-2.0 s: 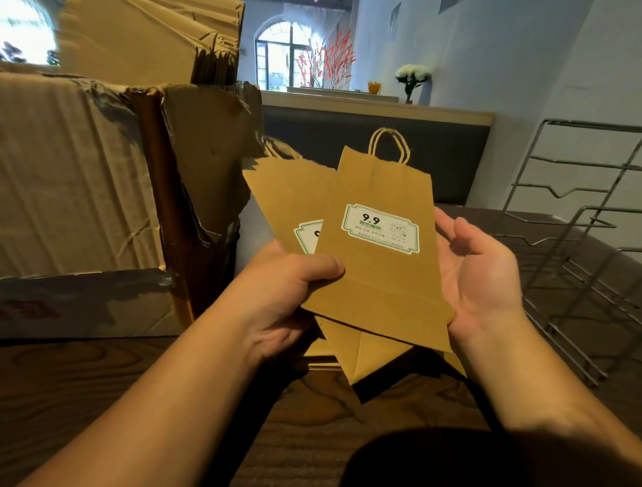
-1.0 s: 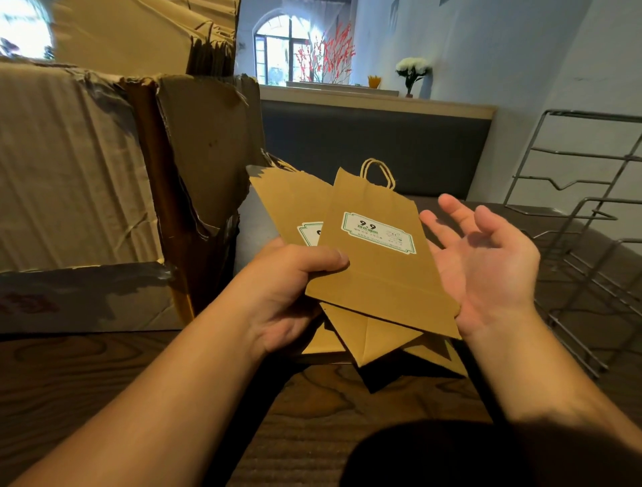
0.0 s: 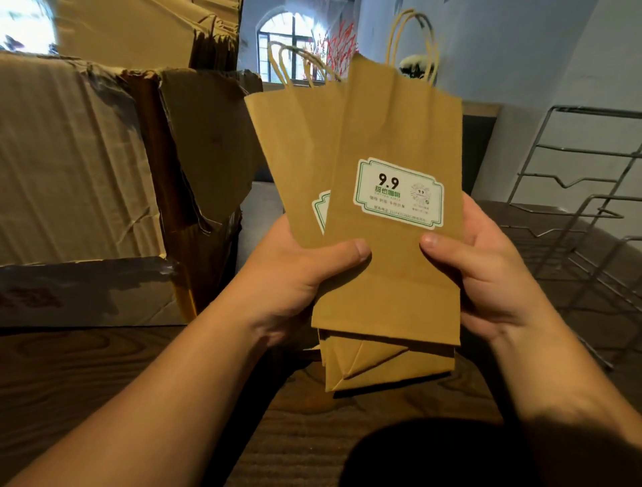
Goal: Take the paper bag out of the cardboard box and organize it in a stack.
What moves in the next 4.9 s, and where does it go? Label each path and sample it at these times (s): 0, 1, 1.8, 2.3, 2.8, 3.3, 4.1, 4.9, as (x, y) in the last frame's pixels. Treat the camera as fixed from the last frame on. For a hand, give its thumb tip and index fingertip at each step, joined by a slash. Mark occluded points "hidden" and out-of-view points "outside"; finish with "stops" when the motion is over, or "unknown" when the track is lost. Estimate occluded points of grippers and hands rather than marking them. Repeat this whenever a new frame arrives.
bunch of brown paper bags: (381, 211) (389, 254) (394, 248) (393, 253) (397, 244) (394, 245) (368, 250) (359, 257)
left hand: (365, 250)/(367, 212) (375, 233)/(342, 191) (354, 226)/(284, 158) (356, 236)/(284, 157) (356, 234)/(294, 161) (351, 234)/(299, 161) (342, 239)/(320, 195) (311, 247)/(312, 255)
right hand: (417, 244)/(416, 184) (428, 229)/(425, 190) (408, 257)/(402, 221) (399, 281)/(391, 235) (406, 286)/(390, 241) (412, 332)/(383, 270) (403, 238)/(410, 218) (392, 245)/(399, 225)

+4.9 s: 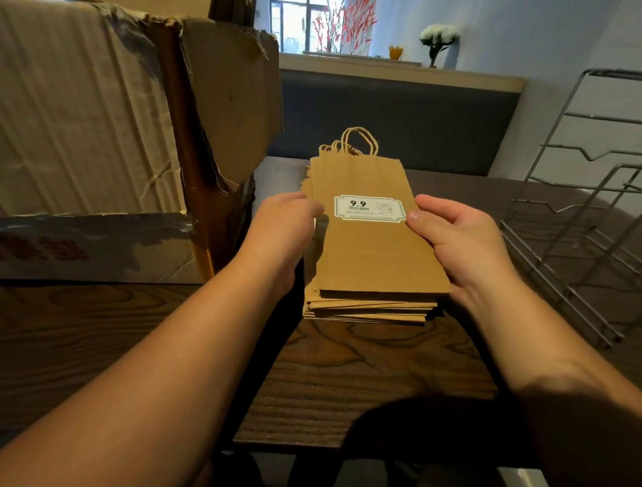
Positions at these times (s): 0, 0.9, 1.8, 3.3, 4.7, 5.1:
bunch of brown paper bags: (373, 223) (362, 227) (354, 223) (354, 223) (354, 223) hidden
left hand: (326, 211)/(326, 221) (336, 209)/(318, 174) outside outside outside/(138, 41) outside
right hand: (407, 213)/(415, 195) (399, 218)/(398, 210) (195, 14)/outside outside outside (385, 76)/(395, 66)

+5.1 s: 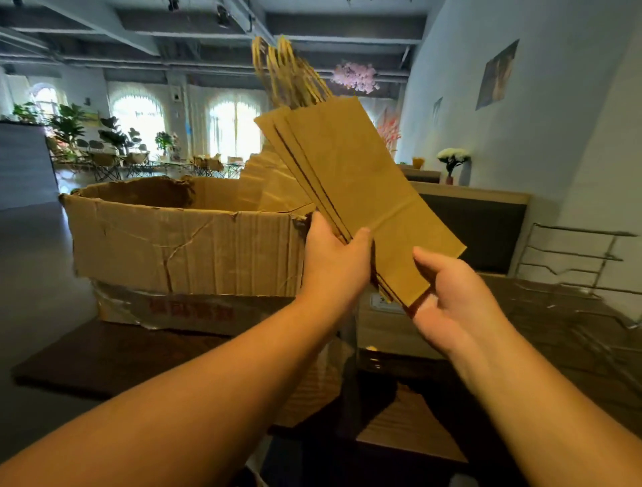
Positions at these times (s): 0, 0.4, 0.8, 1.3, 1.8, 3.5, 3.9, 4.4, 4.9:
bunch of brown paper bags: (361, 196) (414, 269) (411, 289) (409, 285) (427, 284) (437, 279) (422, 277) (432, 276) (431, 290)
left hand: (367, 226)/(349, 200) (397, 279)/(387, 248) (378, 289)/(371, 268) (356, 281)/(364, 266) (394, 274)/(410, 299) (388, 275)/(399, 288) (398, 267)/(403, 275) (384, 258)/(393, 236) (380, 291)/(374, 228)
right hand: (408, 249)/(412, 240) (432, 266)/(429, 256) (441, 303)/(427, 287) (452, 301)/(435, 286) (441, 301)/(433, 290) (432, 282)/(403, 285) (432, 298)/(401, 288) (459, 294)/(448, 285) (469, 300)/(451, 291)

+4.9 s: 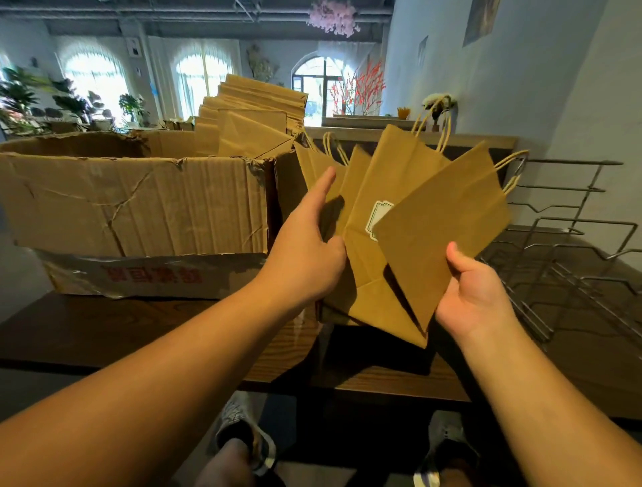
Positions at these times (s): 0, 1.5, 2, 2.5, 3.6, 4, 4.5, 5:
bunch of brown paper bags: (401, 231) (377, 187) (379, 231) (374, 261) (368, 259) stops
left hand: (346, 236)/(336, 166) (361, 229)/(351, 166) (345, 295)/(325, 245) (340, 328)/(331, 284) (354, 264)/(343, 244) (353, 265)/(348, 239) (367, 283)/(347, 253) (366, 317)/(347, 255)
right hand: (444, 241)/(426, 234) (395, 234)/(413, 212) (402, 292)/(408, 247) (386, 322)/(391, 294) (388, 258)/(402, 243) (395, 263)/(388, 249) (399, 265)/(407, 248) (377, 316)/(405, 254)

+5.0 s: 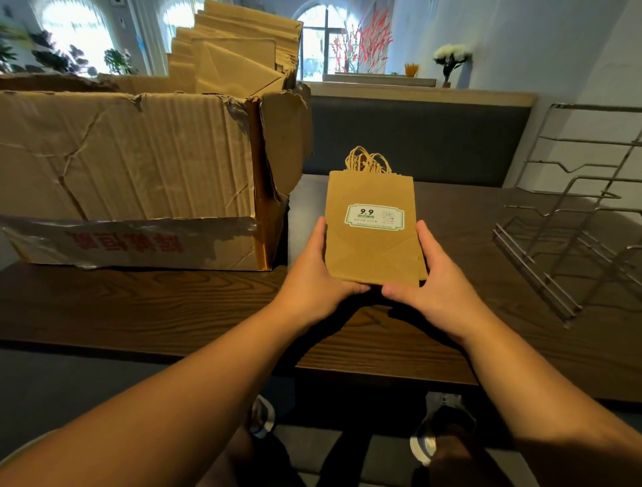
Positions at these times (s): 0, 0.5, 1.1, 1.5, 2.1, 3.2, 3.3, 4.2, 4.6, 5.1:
bunch of brown paper bags: (373, 226) (374, 216) (372, 217) (371, 216) (368, 216) (364, 216) (358, 214) stops
left hand: (369, 289)/(349, 220) (370, 285)/(348, 224) (367, 288)/(345, 226) (366, 285)/(345, 226) (361, 285)/(340, 225) (362, 263)/(310, 208) (361, 253)/(309, 190) (177, 22)/outside (178, 42)/outside (198, 68)/(186, 11)
right hand: (381, 289)/(416, 219) (386, 275)/(419, 218) (384, 286)/(415, 218) (387, 287)/(408, 218) (389, 285)/(407, 219) (381, 273)/(401, 218) (383, 262)/(412, 211) (230, 62)/outside (230, 60)/outside (237, 76)/(244, 40)

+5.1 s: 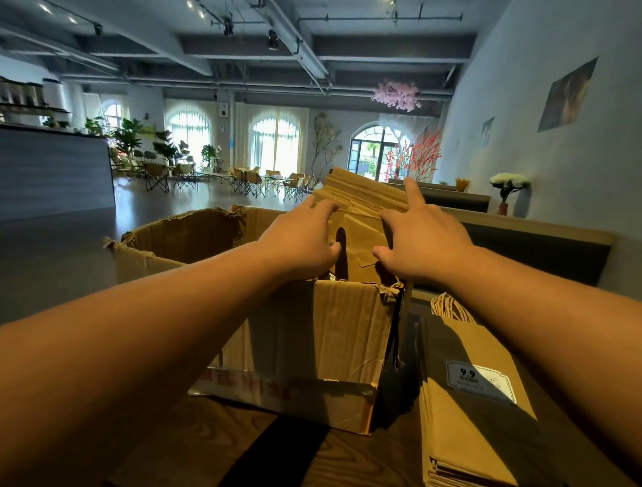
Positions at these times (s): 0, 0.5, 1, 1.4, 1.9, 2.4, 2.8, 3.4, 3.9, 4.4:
bunch of brown paper bags: (358, 246) (356, 248) (352, 250) (384, 215) (471, 226) (566, 341) (598, 395) (587, 403) (597, 396) (574, 396)
single brown paper bag: hidden hidden hidden hidden hidden hidden hidden (544, 376) (522, 386) (497, 412)
left hand: (344, 242)/(341, 198) (344, 247)/(339, 211) (335, 231)/(329, 228) (367, 245)/(374, 213) (484, 260)/(467, 282) (550, 341)/(541, 305) (549, 355)/(559, 341) (518, 381)/(522, 328) (497, 365)/(501, 346) (482, 382)/(491, 339)
right hand: (371, 247)/(378, 216) (375, 252)/(381, 236) (364, 252)/(366, 241) (406, 205)/(404, 192) (581, 274)/(586, 255) outside (624, 409)/(589, 377) (628, 420)/(588, 393) (633, 410)/(591, 389) (609, 411)/(576, 390)

